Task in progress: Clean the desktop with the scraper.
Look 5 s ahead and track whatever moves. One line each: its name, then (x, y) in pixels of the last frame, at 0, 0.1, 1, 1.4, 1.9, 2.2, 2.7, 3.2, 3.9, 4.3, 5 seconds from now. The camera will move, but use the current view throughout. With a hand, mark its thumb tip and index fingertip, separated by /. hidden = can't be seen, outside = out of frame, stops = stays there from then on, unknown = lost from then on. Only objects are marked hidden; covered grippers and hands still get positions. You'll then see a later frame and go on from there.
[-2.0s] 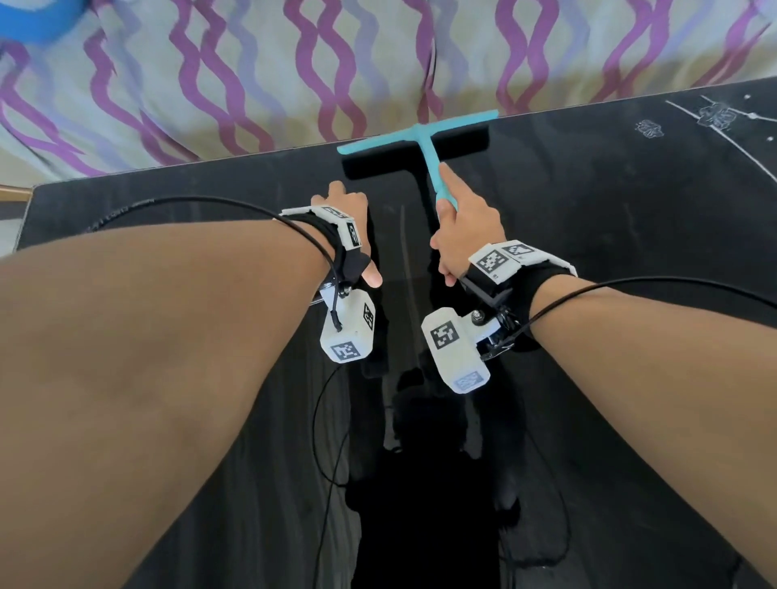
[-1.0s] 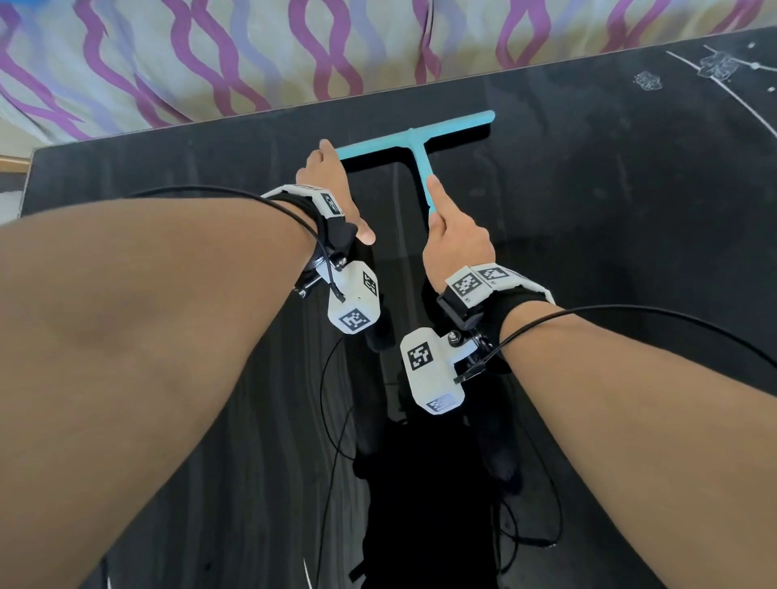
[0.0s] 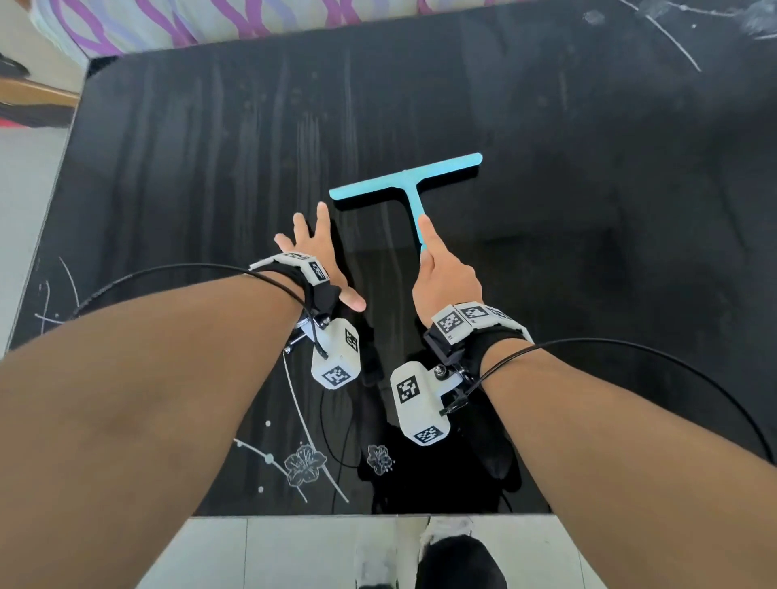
light blue squeegee scraper: (412, 189) (412, 207) (434, 397) (450, 486) outside outside outside outside (542, 98) (522, 47) outside
left hand: (362, 312)/(324, 206) (361, 312)/(321, 209) (344, 437)/(334, 366) (329, 512)/(314, 445) outside/(327, 510) outside/(326, 555) outside outside (446, 182)/(438, 112) (441, 137)/(430, 94) (440, 135)/(413, 73)
right hand: (427, 252)/(426, 212) (428, 271)/(427, 230) (445, 468)/(448, 419) (466, 563)/(468, 502) outside outside outside outside (587, 212)/(595, 181) (539, 137)/(534, 136) (499, 55)/(495, 20)

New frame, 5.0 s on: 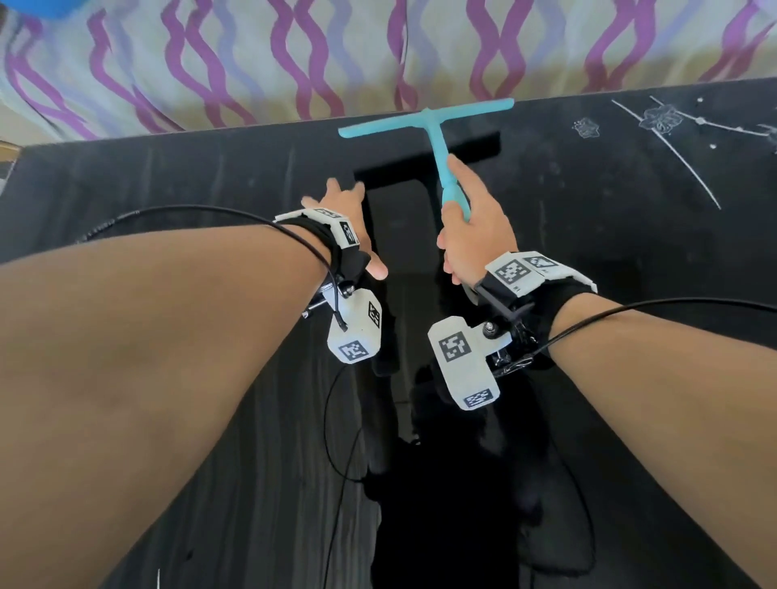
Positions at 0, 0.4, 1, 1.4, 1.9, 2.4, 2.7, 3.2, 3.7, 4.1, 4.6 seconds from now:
light blue squeegee scraper: (435, 131) (405, 119) (412, 143) (418, 214) (421, 338) (424, 488) outside outside outside outside outside
left hand: (386, 279)/(362, 193) (387, 280)/(359, 198) (389, 276)/(343, 160) (397, 318)/(351, 219) (372, 494)/(347, 332) outside/(323, 467) outside/(303, 494) outside outside outside outside
right hand: (453, 201)/(451, 155) (421, 175)/(416, 135) (434, 201)/(425, 163) (442, 283)/(437, 238) (442, 416)/(443, 359) (444, 578)/(446, 503) outside outside outside outside unknown

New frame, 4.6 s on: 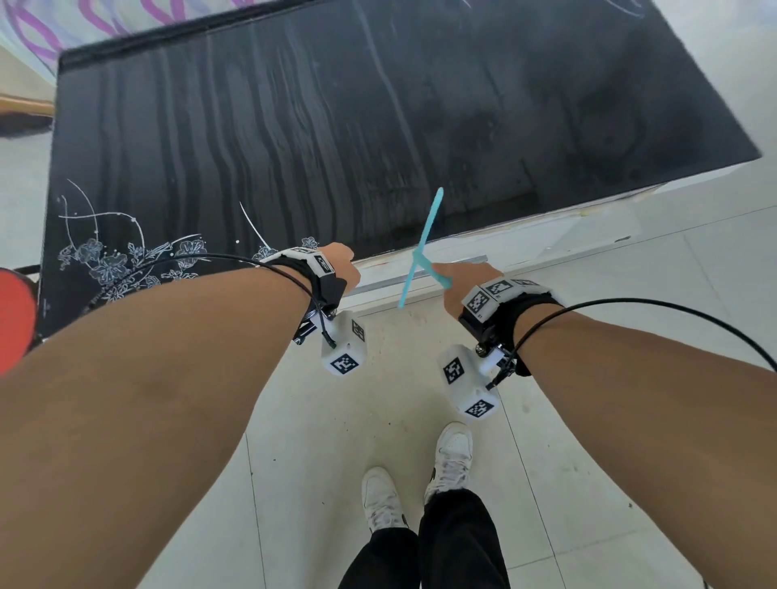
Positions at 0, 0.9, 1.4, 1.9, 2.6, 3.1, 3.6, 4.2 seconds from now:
light blue squeegee scraper: (422, 260) (434, 28) outside outside outside outside outside (378, 27)
left hand: (344, 275)/(342, 261) (390, 83)/(384, 65) (369, 34)/(366, 13) (352, 51)/(343, 34) (352, 67)/(318, 33) (351, 67)/(316, 34) (350, 64)/(309, 14) (361, 93)/(333, 56)
right hand: (451, 290)/(434, 263) (483, 76)/(473, 64) (418, 21)/(422, 29) (388, 13)/(387, 33) outside/(356, 4) outside/(355, 17) (373, 19)/(376, 41) (389, 64)/(392, 79)

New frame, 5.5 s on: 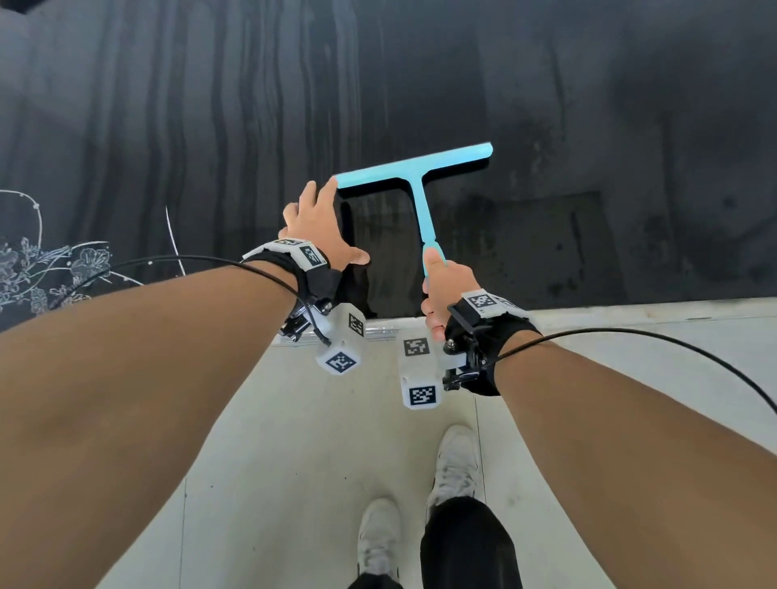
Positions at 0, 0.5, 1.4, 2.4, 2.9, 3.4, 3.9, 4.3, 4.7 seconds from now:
light blue squeegee scraper: (416, 182) (417, 263) (452, 415) (510, 240) outside outside outside outside outside
left hand: (367, 255)/(330, 179) (360, 300)/(329, 247) (333, 387)/(337, 376) (421, 248)/(410, 218) outside outside outside outside outside
right hand: (425, 247)/(422, 285) (417, 324)/(412, 366) (467, 461)/(475, 518) (614, 334)/(651, 355) outside/(671, 15) outside outside outside outside

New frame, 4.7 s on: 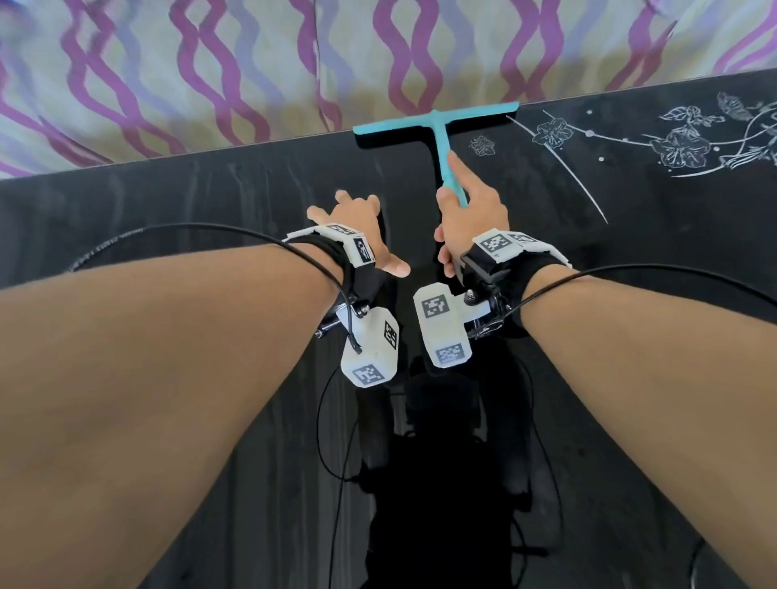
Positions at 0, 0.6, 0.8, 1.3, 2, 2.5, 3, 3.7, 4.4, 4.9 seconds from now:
light blue squeegee scraper: (439, 131) (456, 184) (467, 206) (504, 302) (570, 528) outside outside outside hidden hidden
left hand: (410, 274)/(371, 215) (413, 263)/(369, 200) (412, 267)/(359, 198) (441, 430)/(392, 298) outside/(405, 491) outside outside outside outside unknown
right hand: (449, 191)/(452, 152) (470, 255)/(472, 214) (483, 279)/(485, 235) (525, 375)/(521, 320) outside/(591, 539) outside outside outside unknown

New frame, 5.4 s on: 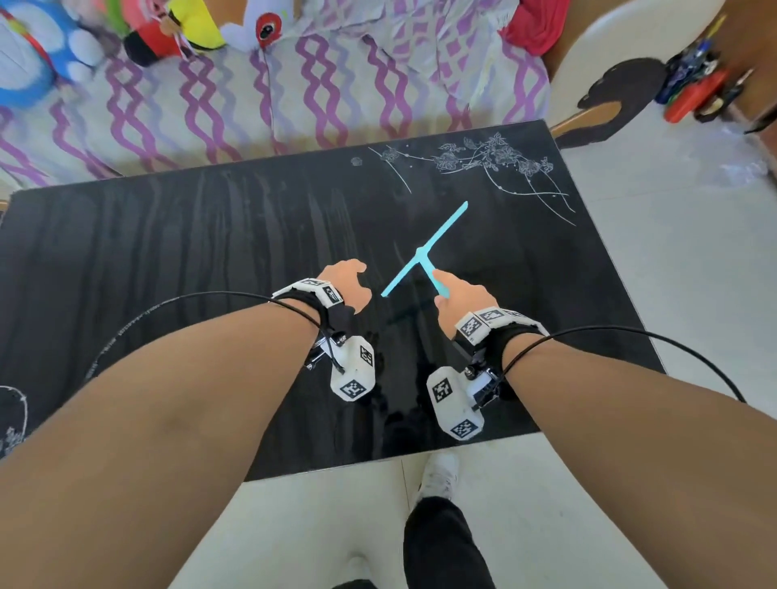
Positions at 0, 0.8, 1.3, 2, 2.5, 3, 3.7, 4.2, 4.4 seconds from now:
light blue squeegee scraper: (426, 261) (393, 170) (380, 155) (368, 148) (376, 168) (383, 200) (401, 263) (417, 320) (426, 342)
left hand: (365, 288)/(361, 263) (357, 216)/(352, 201) (368, 227)/(347, 184) (369, 226)/(343, 183) (369, 225)/(336, 182) (353, 237)/(343, 212) (378, 312)/(350, 271) (390, 402)/(360, 330) (391, 425)/(360, 349)
right hand: (442, 295)/(435, 267) (399, 203)/(400, 206) (389, 186)/(388, 184) (376, 176)/(374, 158) (386, 197)/(384, 178) (393, 230)/(392, 209) (413, 297)/(411, 271) (428, 357)/(430, 329) (438, 381)/(439, 351)

